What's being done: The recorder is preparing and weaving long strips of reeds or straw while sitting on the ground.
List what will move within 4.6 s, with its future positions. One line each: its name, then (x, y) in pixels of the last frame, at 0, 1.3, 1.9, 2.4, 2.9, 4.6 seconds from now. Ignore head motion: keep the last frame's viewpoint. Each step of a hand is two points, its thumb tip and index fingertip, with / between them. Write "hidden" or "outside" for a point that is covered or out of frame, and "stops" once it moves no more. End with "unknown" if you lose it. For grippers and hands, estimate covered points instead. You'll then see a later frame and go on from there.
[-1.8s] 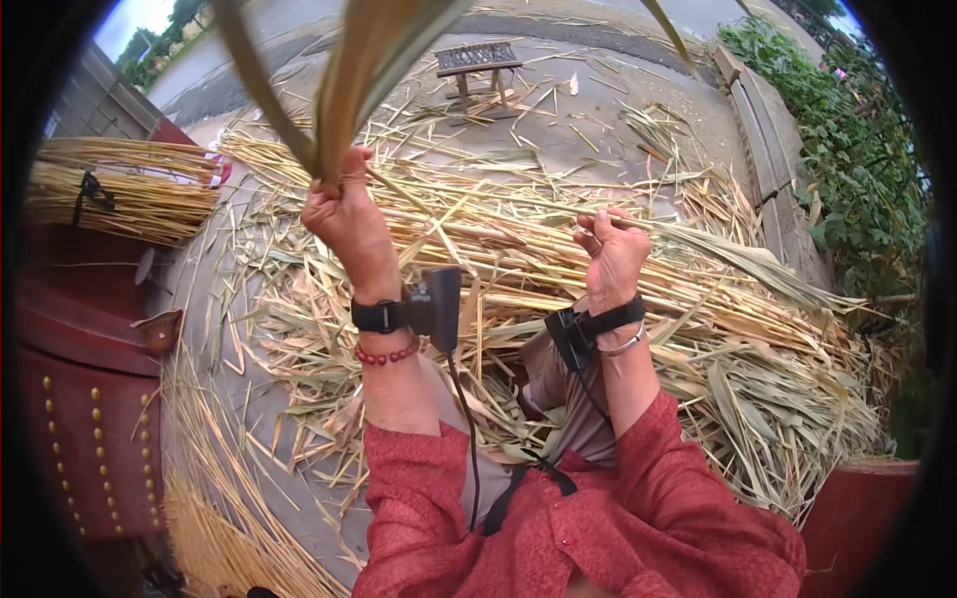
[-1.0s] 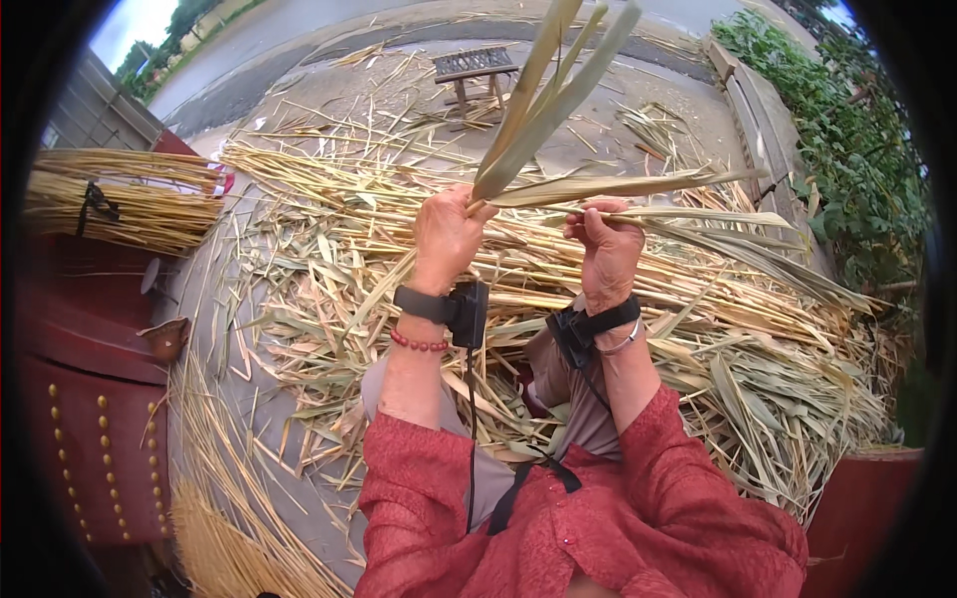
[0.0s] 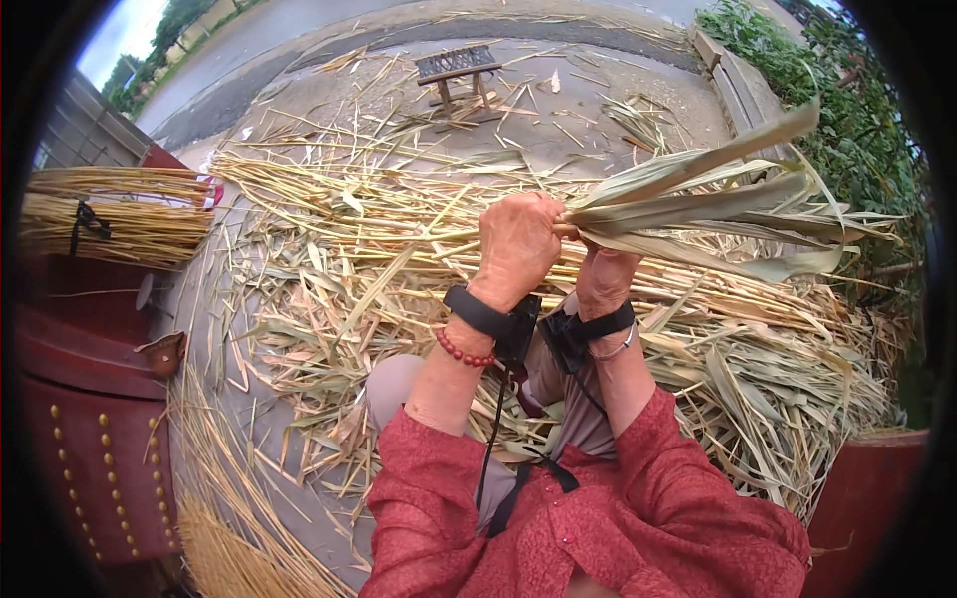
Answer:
bunch of broad reed leaves: (680, 197) (609, 121) (645, 141) (682, 147) (267, 124) (555, 149)
leafy reed top: (733, 239) (766, 225) (785, 238) (755, 248) (754, 268) (768, 364)
left hand: (562, 219)/(563, 212) (525, 208)/(518, 206) (575, 224)/(575, 210) (548, 185)/(554, 191) (369, 180)/(377, 195) (526, 234)/(524, 230)
right hand: (605, 223)/(610, 211) (606, 216)/(611, 197) (628, 217)/(634, 208) (632, 214)/(636, 213) (628, 230)/(628, 227) (628, 254)/(625, 253)

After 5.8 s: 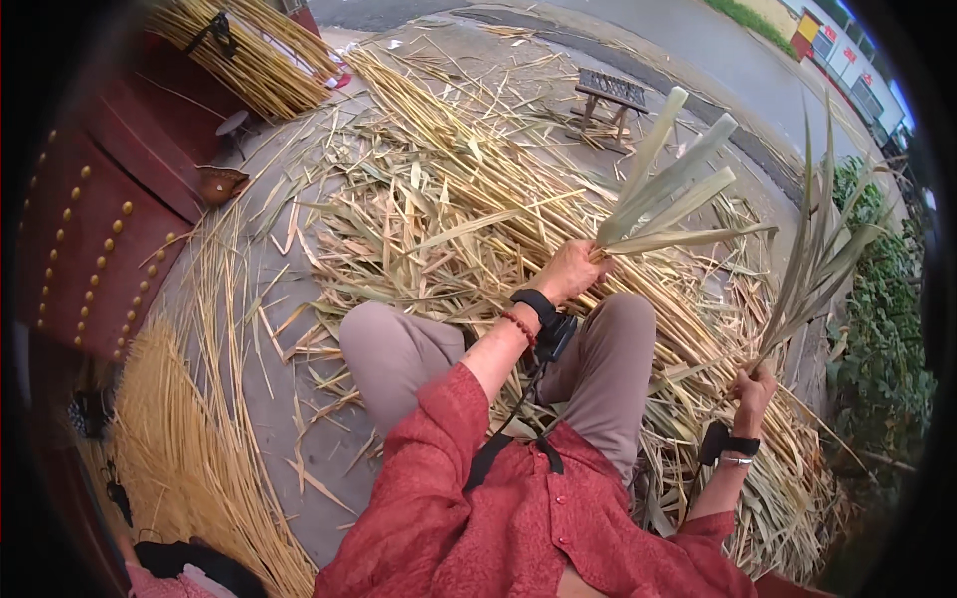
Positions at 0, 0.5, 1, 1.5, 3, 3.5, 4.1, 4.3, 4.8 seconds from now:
bunch of broad reed leaves: (658, 197) (642, 252) (626, 218) (648, 202) (678, 251) (595, 187) (416, 118) (387, 124) (342, 136)
leafy reed top: (808, 277) (785, 327) (786, 484) (733, 494) hidden hidden hidden hidden hidden
thin reed stalk: hidden hidden hidden hidden hidden hidden (596, 249) (588, 234) (601, 164)
left hand: (613, 263)/(612, 260) (593, 293)/(590, 292) (586, 275)/(587, 276) (611, 254)/(611, 255) (631, 256)/(632, 250) (560, 241)/(561, 238) (438, 180)/(441, 182) (417, 184)/(421, 187) (386, 184)/(392, 187)
right hand: (742, 368)/(741, 364) (693, 428)/(694, 426) (710, 457)/(710, 456) (687, 449)/(685, 447) (671, 341)/(673, 337) (651, 304)/(650, 303) (611, 278)/(614, 276) (610, 273)/(613, 272) (636, 207)/(634, 218)

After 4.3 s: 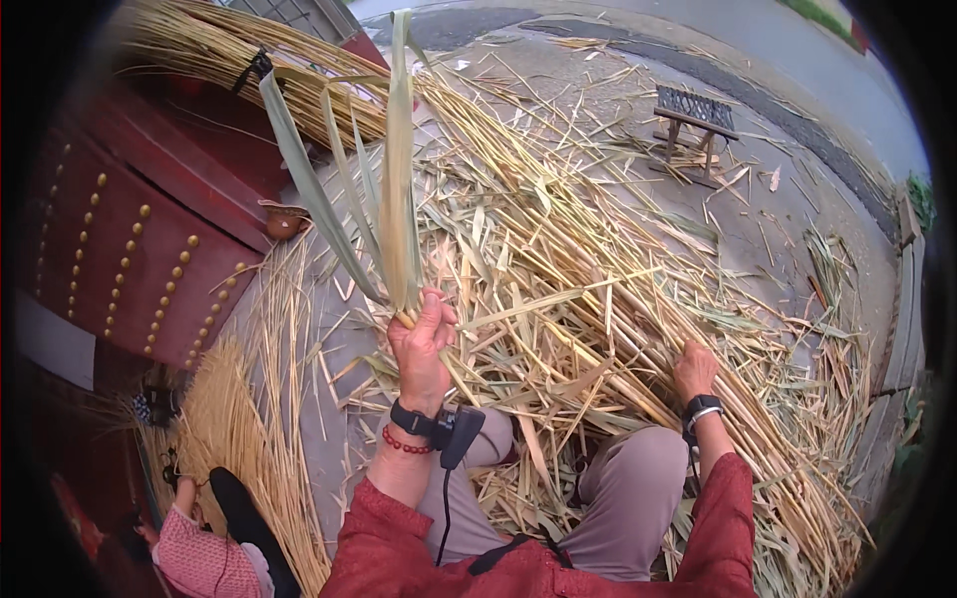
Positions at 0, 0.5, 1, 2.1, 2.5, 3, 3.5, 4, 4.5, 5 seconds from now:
bunch of broad reed leaves: (389, 217) (347, 229) (352, 240) (384, 234) (402, 240) (436, 230) (439, 235) (435, 230) (448, 229) (408, 226)
thin reed stalk: (665, 306) (678, 238) (687, 285) hidden hidden hidden hidden hidden hidden hidden
long yellow reed stalk: hidden hidden hidden hidden (651, 408) (651, 408) (661, 392) (662, 388) (653, 385) (580, 288)
left hand: (429, 293)/(437, 293) (400, 285)/(410, 285) (411, 287)/(419, 286) (415, 294)/(423, 289) (436, 294)/(445, 287) (458, 296)/(465, 289) (462, 296)/(468, 290) (466, 300)/(473, 296) (483, 300)/(488, 296) (472, 279)/(471, 272)
right hand: (686, 355)/(689, 354) (718, 298)/(714, 313) (718, 348)/(718, 353) (715, 264)/(717, 258) (695, 389)/(698, 395) (697, 455)/(705, 447) (704, 442)/(708, 435) (710, 445)/(712, 442) (700, 427)/(709, 429) (598, 338)/(623, 346)

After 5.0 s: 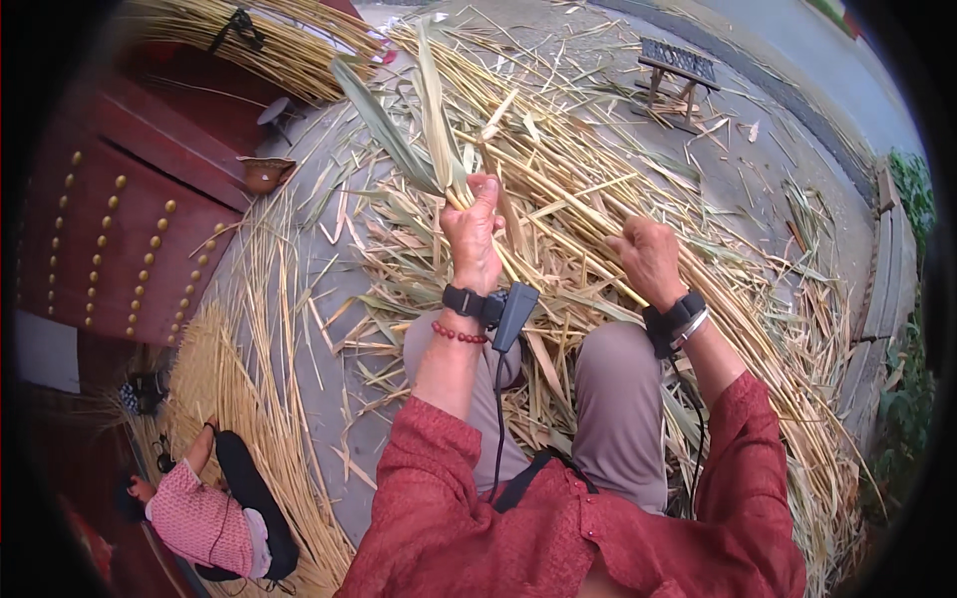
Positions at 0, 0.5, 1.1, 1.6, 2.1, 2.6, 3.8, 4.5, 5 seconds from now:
bunch of broad reed leaves: (426, 135) (423, 133) (444, 137) (424, 122) (324, 170) (342, 156) hidden hidden hidden
long yellow reed stalk: (576, 209) (561, 217) (594, 250) (583, 227) (566, 232) (562, 239) (577, 207) (629, 248) (633, 260)
left hand: (491, 182)/(487, 178) (495, 178)/(507, 180) (513, 194)/(510, 198) (458, 194)/(469, 199) (439, 189)/(419, 176) (422, 189)/(439, 178) (407, 233)/(417, 237) (574, 209)/(593, 226) (508, 174)/(527, 183)
right hand: (608, 240)/(631, 247) (574, 242)/(586, 235) (653, 291)/(656, 291) (658, 276)/(662, 277) (657, 289)/(660, 291) (651, 313)/(654, 316) (663, 280)/(665, 284) (686, 309)/(689, 306) (738, 355)/(740, 355)

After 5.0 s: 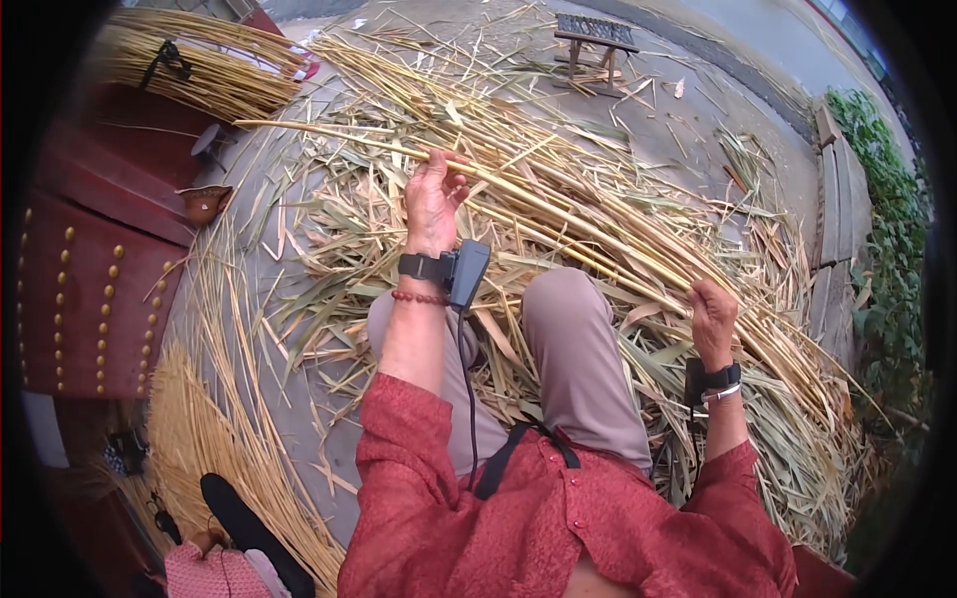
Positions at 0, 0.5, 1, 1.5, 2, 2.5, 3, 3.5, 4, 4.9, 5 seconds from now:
long yellow reed stalk: (568, 221) (540, 230) (539, 240) (516, 222) (490, 209) (483, 202) (495, 219) (479, 208) (479, 198) (464, 243) (468, 250)
left hand: (427, 152)/(447, 158) (502, 212)/(502, 187) (495, 222)/(495, 216) (359, 172)/(361, 170) (331, 172)/(329, 164) (313, 188)/(306, 180) (306, 150)/(318, 152) (289, 135)/(300, 138) (377, 177)/(371, 138) (376, 192)/(368, 192) (374, 189)/(367, 189)
right hand: (691, 290)/(692, 290) (623, 262)/(627, 264) (612, 277)/(614, 278) (620, 268)/(622, 269) (636, 259)/(638, 261) (638, 252)/(641, 252) (624, 267)/(626, 269) (632, 262)/(633, 263) (638, 263)/(643, 270) (627, 297)/(630, 299) (627, 298)/(631, 301)

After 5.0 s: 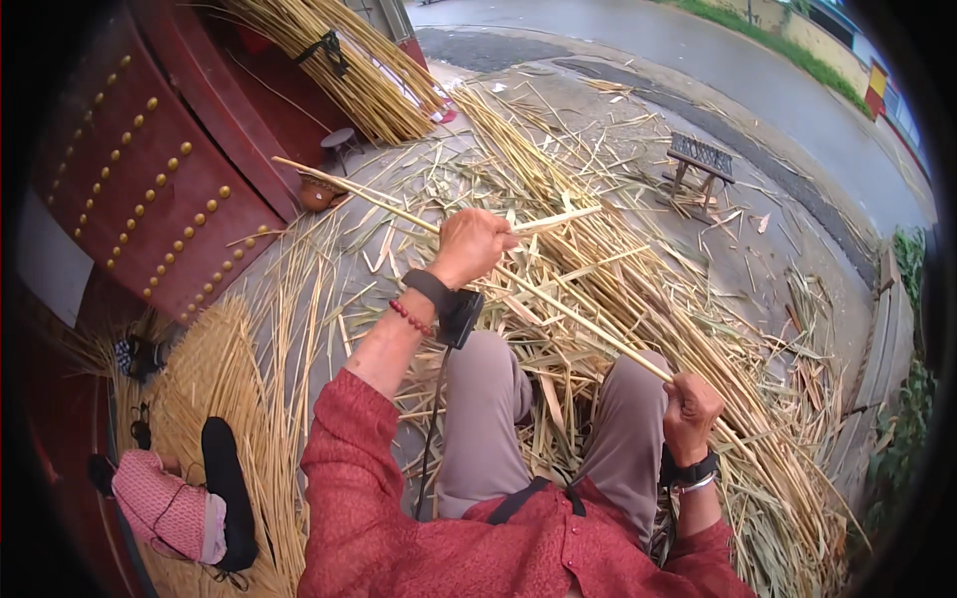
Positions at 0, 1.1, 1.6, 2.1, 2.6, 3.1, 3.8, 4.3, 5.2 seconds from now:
long yellow reed stalk: (568, 312) (659, 340) (699, 355) (677, 345) (668, 339) (651, 311) (635, 291) (666, 335) (659, 334)
left hand: (512, 242)/(505, 240) (637, 320)/(627, 315) (617, 279)/(605, 265) (637, 310)/(650, 300) (653, 328)/(655, 319) (633, 297)/(649, 300) (588, 263)/(599, 231) (601, 264)/(602, 259) (619, 286)/(639, 264)
right hand: (674, 385)/(677, 387) (703, 384)/(708, 382) (761, 449)/(766, 448) (732, 410)/(733, 411) (702, 377)/(705, 380) (708, 367)/(709, 370) (700, 367)/(701, 368) (711, 404)/(721, 395) (715, 406)/(719, 404)

